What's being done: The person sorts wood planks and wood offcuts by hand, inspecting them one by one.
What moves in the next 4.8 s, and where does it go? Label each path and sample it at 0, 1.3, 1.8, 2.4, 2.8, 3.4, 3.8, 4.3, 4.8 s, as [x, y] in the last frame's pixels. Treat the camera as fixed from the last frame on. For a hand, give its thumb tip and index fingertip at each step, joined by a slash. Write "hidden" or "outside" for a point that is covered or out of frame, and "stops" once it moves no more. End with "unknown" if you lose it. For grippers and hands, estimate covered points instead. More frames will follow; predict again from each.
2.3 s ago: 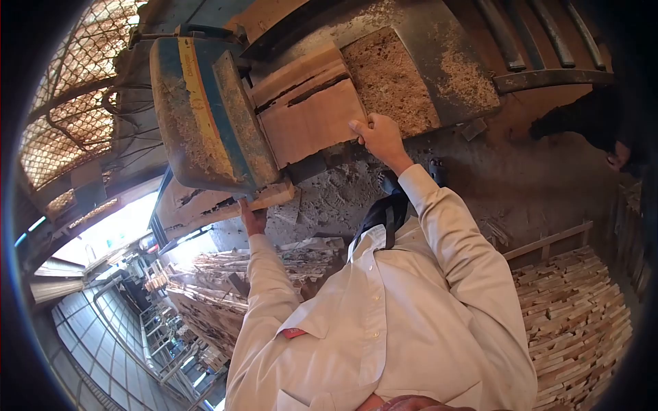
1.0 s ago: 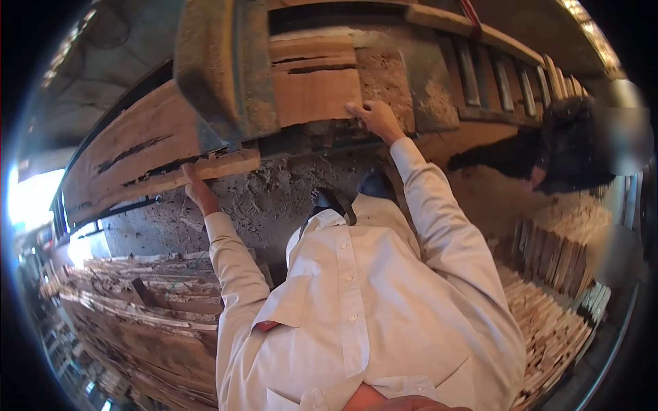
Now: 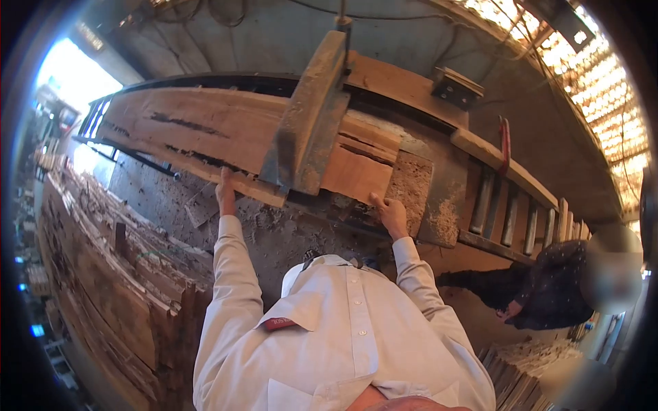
long cracked wood plank: [206, 128] [199, 138] [198, 133] [205, 129] [198, 140] stops
short wide cracked wood offcut: [362, 159] [359, 159] [368, 183] [457, 249] [502, 286] [346, 182] [207, 259] [243, 279] hidden
left hand: [226, 168]/[233, 171] [223, 170]/[234, 172] [223, 169]/[231, 173] [227, 168]/[239, 169] [239, 190]/[242, 198] [308, 266]/[310, 225] [212, 298]/[207, 286] [246, 276]/[246, 279] [216, 204]/[224, 207]
right hand: [373, 194]/[379, 212] [377, 185]/[374, 184] [392, 217]/[390, 214] [458, 305]/[454, 296] [464, 288]/[460, 271] [419, 204]/[406, 185] [400, 180]/[385, 169] [440, 212]/[437, 207] [442, 207]/[442, 203]

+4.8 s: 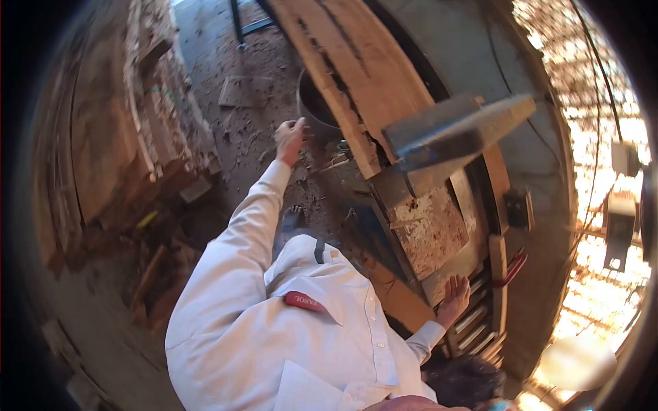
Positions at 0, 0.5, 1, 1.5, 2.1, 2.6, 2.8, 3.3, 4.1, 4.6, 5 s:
long cracked wood plank: [355, 64] [355, 43] [372, 56] [438, 167] [439, 161] [449, 176] [442, 169] [414, 110] [413, 108] stops
left hand: [303, 116]/[302, 123] [349, 103]/[347, 107] [366, 144]/[363, 146] [428, 227]/[426, 229] [436, 240]/[435, 239] [441, 252]/[437, 250] [440, 249]/[429, 251] [421, 263]/[410, 266] [279, 209]/[277, 202] [291, 203]/[286, 204] [286, 205]/[277, 209]
right hand: [468, 283]/[464, 278] [458, 276]/[461, 279] [462, 272]/[467, 277] [468, 280]/[468, 277] [471, 288]/[471, 282] [451, 282]/[463, 283] stops

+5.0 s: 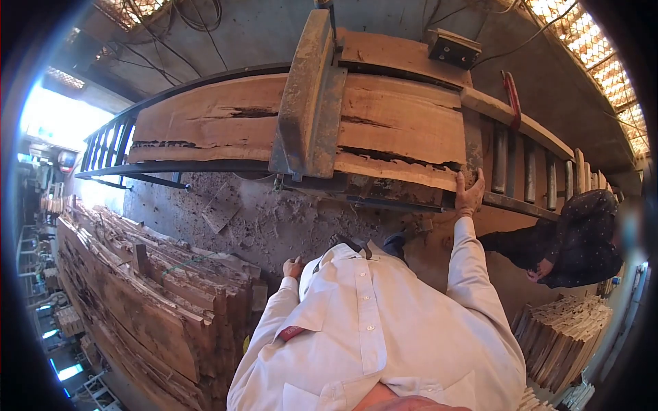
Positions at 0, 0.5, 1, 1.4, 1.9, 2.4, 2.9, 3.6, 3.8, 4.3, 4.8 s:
long cracked wood plank: [267, 121] [268, 120] [260, 121] [260, 121] [261, 125] [240, 136] [246, 132] [230, 136] [217, 143] stops
narrow ragged wood strip: hidden hidden hidden hidden [402, 173] [375, 200] [374, 202] [366, 199] [350, 195] stops
left hand: [300, 255]/[300, 263] [300, 256]/[297, 263] [307, 257]/[307, 262] [312, 256]/[313, 262] [313, 271]/[313, 276] [312, 261]/[311, 267] [311, 245]/[311, 249] [312, 267]/[309, 274] [314, 268]/[312, 274] stops
right hand: [460, 174]/[480, 169] [460, 174]/[479, 169] [471, 186]/[475, 182] [442, 193]/[431, 191] [430, 172]/[424, 167] [420, 211]/[414, 202] [411, 218]/[396, 222] [387, 206]/[397, 187] [392, 218]/[403, 191] stops

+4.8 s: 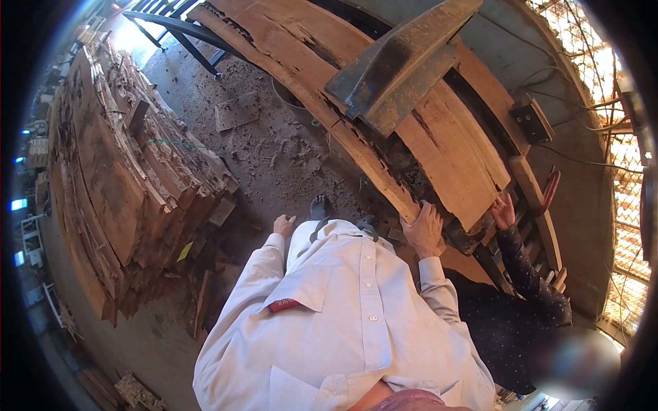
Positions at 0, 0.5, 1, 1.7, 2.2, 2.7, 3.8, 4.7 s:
long cracked wood plank: [293, 46] [295, 48] [290, 45] [299, 44] [293, 47] [291, 30] [304, 39] [283, 31]
narrow ragged wood strip: [377, 173] [374, 173] [372, 174] [384, 191] [382, 205] [341, 208] [266, 304] hidden
left hand: [296, 216]/[291, 221] [297, 205]/[295, 211] [288, 96]/[277, 90] [334, 73]/[318, 52] [341, 73]/[323, 50] [335, 78]/[328, 52] [361, 84]/[365, 60] [311, 75]/[305, 55]
right hand: [404, 218]/[424, 202] [398, 221]/[420, 205] [396, 222]/[419, 204] [418, 218]/[428, 228] [410, 235]/[423, 251] [340, 257]/[342, 270] [257, 303]/[251, 292] [320, 267]/[316, 267]

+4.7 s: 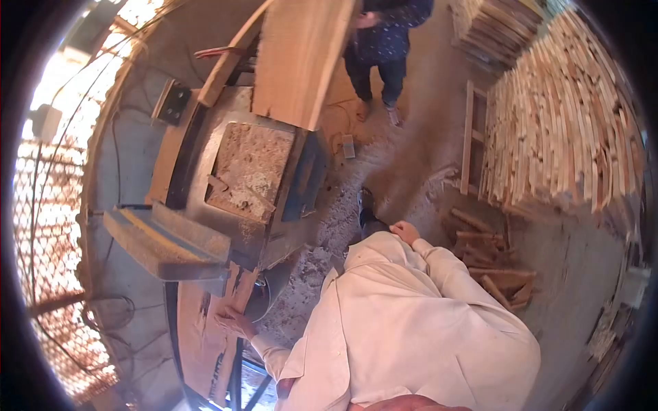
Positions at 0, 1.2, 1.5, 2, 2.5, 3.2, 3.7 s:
long cracked wood plank: [209, 334] [198, 333] [204, 332] [202, 334] [193, 331] [204, 332] [199, 303]
small wood scrap: [218, 183] [218, 183] [212, 183] [289, 155] hidden hidden hidden
left hand: [225, 307]/[214, 315] [231, 312]/[236, 304] [232, 309]/[239, 303] [232, 312]/[238, 306] [232, 305]/[237, 304] [239, 304]/[245, 297] [251, 245]/[255, 240]
right hand: [390, 228]/[394, 229] [234, 192]/[236, 183] [214, 193]/[217, 177] [289, 153]/[288, 151] [380, 148]/[383, 148] [257, 112]/[257, 99] [252, 111]/[252, 105]

